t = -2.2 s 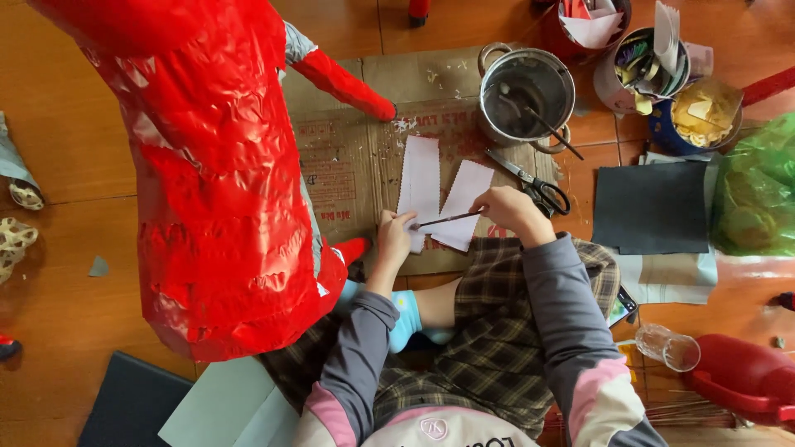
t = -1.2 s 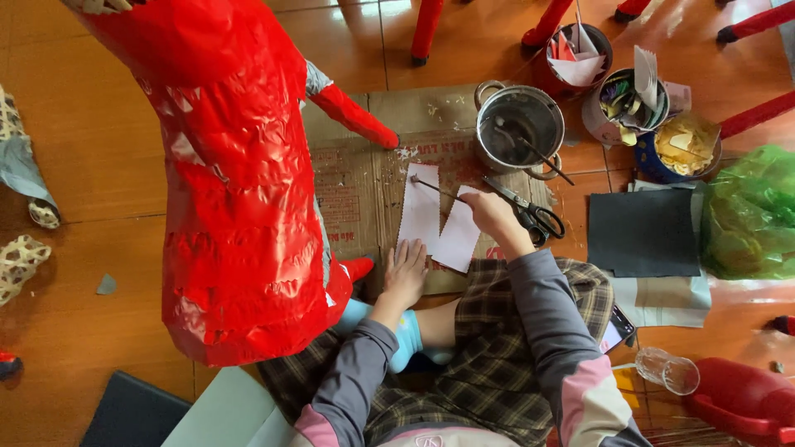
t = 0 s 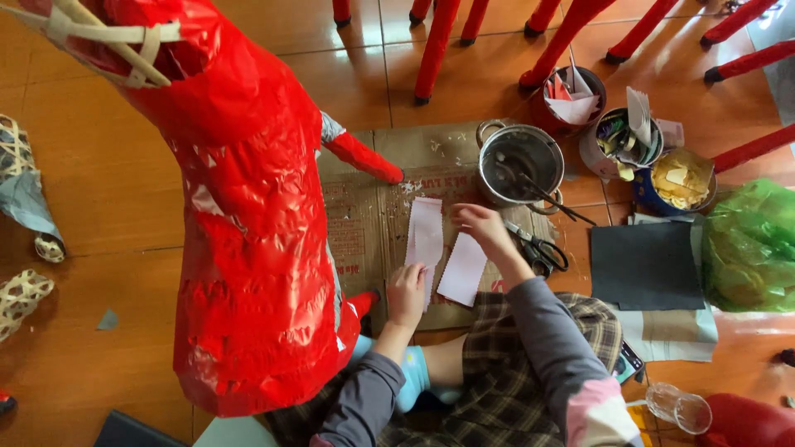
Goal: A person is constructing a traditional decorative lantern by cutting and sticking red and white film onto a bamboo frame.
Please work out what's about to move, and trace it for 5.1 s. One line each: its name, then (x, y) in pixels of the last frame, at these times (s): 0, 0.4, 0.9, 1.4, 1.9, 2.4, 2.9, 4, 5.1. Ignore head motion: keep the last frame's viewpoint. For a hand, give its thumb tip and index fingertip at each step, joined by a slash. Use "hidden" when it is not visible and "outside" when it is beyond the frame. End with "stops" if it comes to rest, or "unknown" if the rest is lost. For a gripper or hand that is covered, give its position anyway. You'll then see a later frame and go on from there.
red film strip with white back: (425, 243) (422, 232) (419, 243) (435, 254) (247, 229) (209, 106) (221, 93) (212, 99) (174, 106)
left hand: (426, 272)/(427, 269) (408, 256)/(407, 254) (401, 250)/(400, 247) (411, 304)/(414, 306) (154, 270)/(146, 263) outside/(67, 55) outside/(106, 18) (97, 44)/(68, 1) outside
right hand: (468, 205)/(462, 203) (455, 202)/(442, 181) (446, 271)/(420, 256) (447, 233)/(448, 221) (325, 174)/(316, 189) (239, 18)/(224, 31) outside/(238, 23) (267, 35)/outside (228, 46)/outside

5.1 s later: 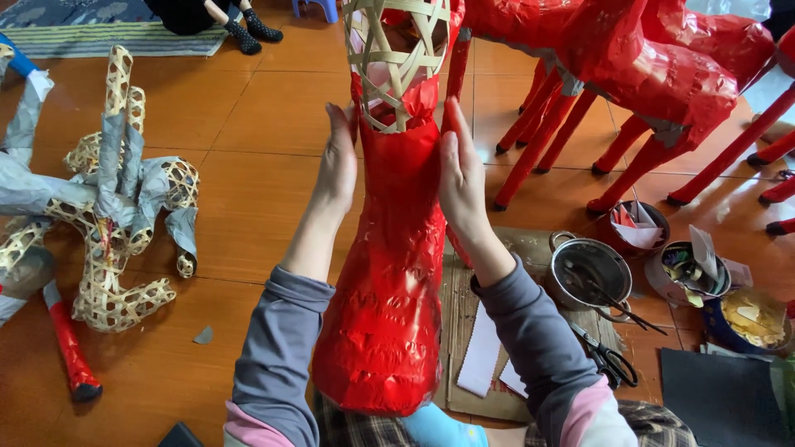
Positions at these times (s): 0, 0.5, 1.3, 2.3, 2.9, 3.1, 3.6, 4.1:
thin dark glue brush: (631, 315) (631, 315) (631, 315) (612, 247) (534, 268) (517, 279) (522, 307) (531, 321)
red film strip with white back: (514, 376) (514, 376) (514, 376) (540, 306) (489, 298) (488, 301) (481, 302) (480, 306)
left hand: (335, 84)/(364, 89) (313, 112)/(375, 101) (512, 348)/(508, 348) (509, 343)/(506, 338) (476, 328)/(463, 322) (475, 329)/(466, 321) (464, 333)/(469, 325) (467, 340)/(472, 327)
right hand: (450, 134)/(448, 98) (458, 135)/(440, 115) (537, 319)/(541, 320) (602, 282)/(597, 279) (550, 300)/(544, 296) (528, 306)/(524, 304) (546, 319)/(541, 318) (558, 331)/(553, 331)

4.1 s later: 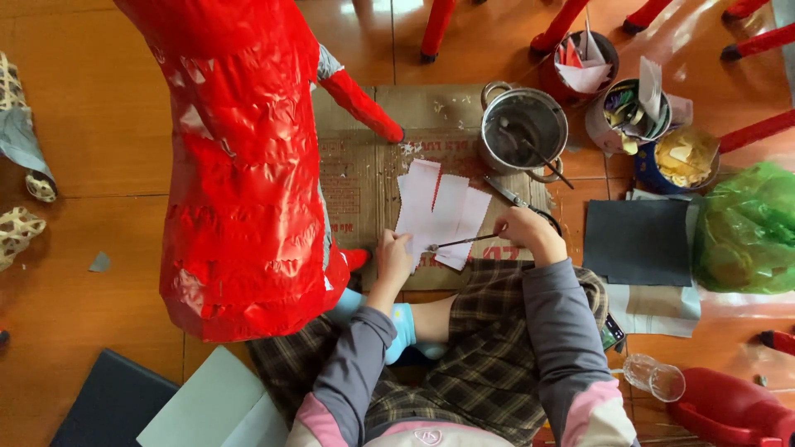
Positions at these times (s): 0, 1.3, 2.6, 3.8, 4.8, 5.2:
thin dark glue brush: (465, 241) (450, 197) (560, 204) stops
red film strip with white back: (415, 220) (416, 221) (439, 194) outside outside outside
left hand: (406, 252)/(411, 238) (430, 281)/(422, 251) (422, 215)/(422, 214) outside outside outside
right hand: (499, 236)/(495, 235) (479, 208)/(464, 201) (475, 189)/(473, 174) outside outside outside

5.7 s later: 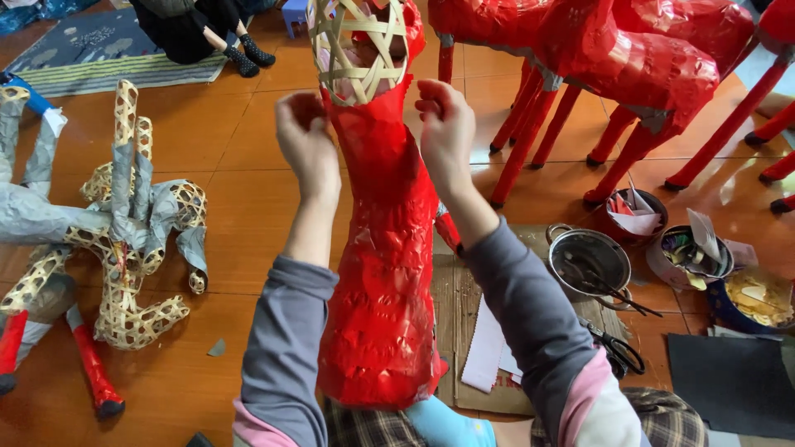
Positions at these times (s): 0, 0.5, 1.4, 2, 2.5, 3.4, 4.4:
thin dark glue brush: (624, 299) (624, 299) (624, 299) (624, 299) (624, 299) (624, 299) (556, 251)
red film strip with white back: (509, 358) (509, 358) (509, 358) (509, 358) (510, 318) (511, 324) (489, 323)
left hand: (334, 107)/(320, 91) (312, 112)/(345, 78) (307, 108)/(355, 91) (274, 188)/(295, 139) (503, 349)/(505, 345) (502, 344)/(504, 344) (483, 332)/(476, 334)
right hand: (424, 120)/(412, 95) (395, 121)/(409, 81) (400, 129)/(412, 84) (513, 153)/(494, 121) (511, 356)/(520, 343) (552, 314)/(550, 317) (580, 280)/(570, 276)

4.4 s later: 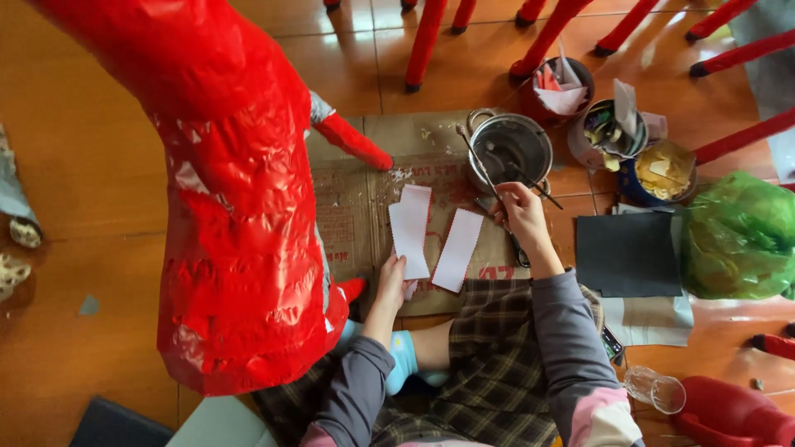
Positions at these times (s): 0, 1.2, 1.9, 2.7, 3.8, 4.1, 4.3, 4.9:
thin dark glue brush: (483, 170) (431, 267) (408, 212) (415, 245) (527, 290) stops
red film strip with white back: (409, 241) (395, 239) (396, 237) (396, 237) (426, 216) (388, 266) (234, 207) outside
left hand: (402, 253)/(396, 252) (379, 275)/(384, 260) (391, 297)/(395, 267) (392, 301)/(394, 266) (395, 252)/(391, 253) (331, 358)/(316, 357) (114, 306)/(102, 295) outside
right hand: (506, 193)/(496, 188) (467, 259)/(462, 256) (440, 225)/(437, 221) (461, 243)/(458, 244) (504, 207)/(477, 201) (418, 231)/(419, 226) (352, 167)/(357, 169) outside

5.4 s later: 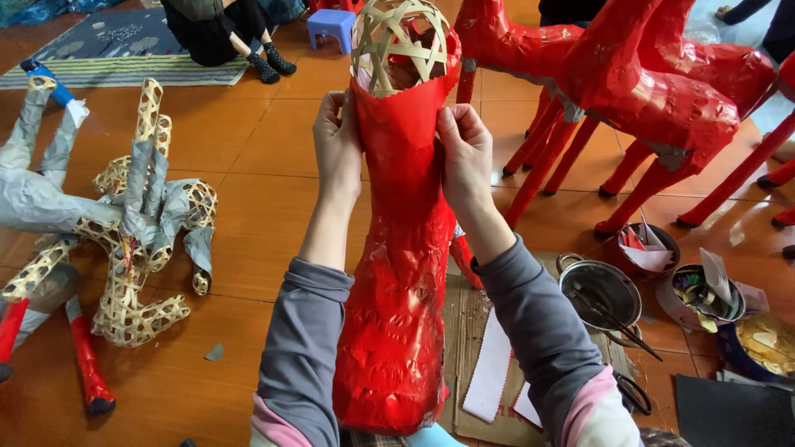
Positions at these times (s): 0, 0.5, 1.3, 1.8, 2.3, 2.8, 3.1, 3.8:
thin dark glue brush: (631, 335) (631, 335) (631, 335) (631, 335) (631, 335) (631, 335) (631, 335) (592, 269)
red film strip with white back: (527, 402) (527, 402) (527, 402) (527, 402) (527, 402) (525, 341) (524, 347) (487, 343)
left hand: (347, 88)/(361, 103) (359, 96)/(354, 88) (348, 110)/(380, 87) (300, 175)/(330, 144) (516, 375)/(517, 374) (512, 343)/(518, 360) (512, 361)/(514, 358) (481, 356)/(476, 351)
right hand: (444, 106)/(440, 121) (439, 106)/(440, 103) (452, 86)/(477, 59) (509, 188)/(503, 172) (509, 377)/(517, 366) (514, 374)/(520, 367) (541, 355)/(547, 354) (593, 324)/(588, 312)

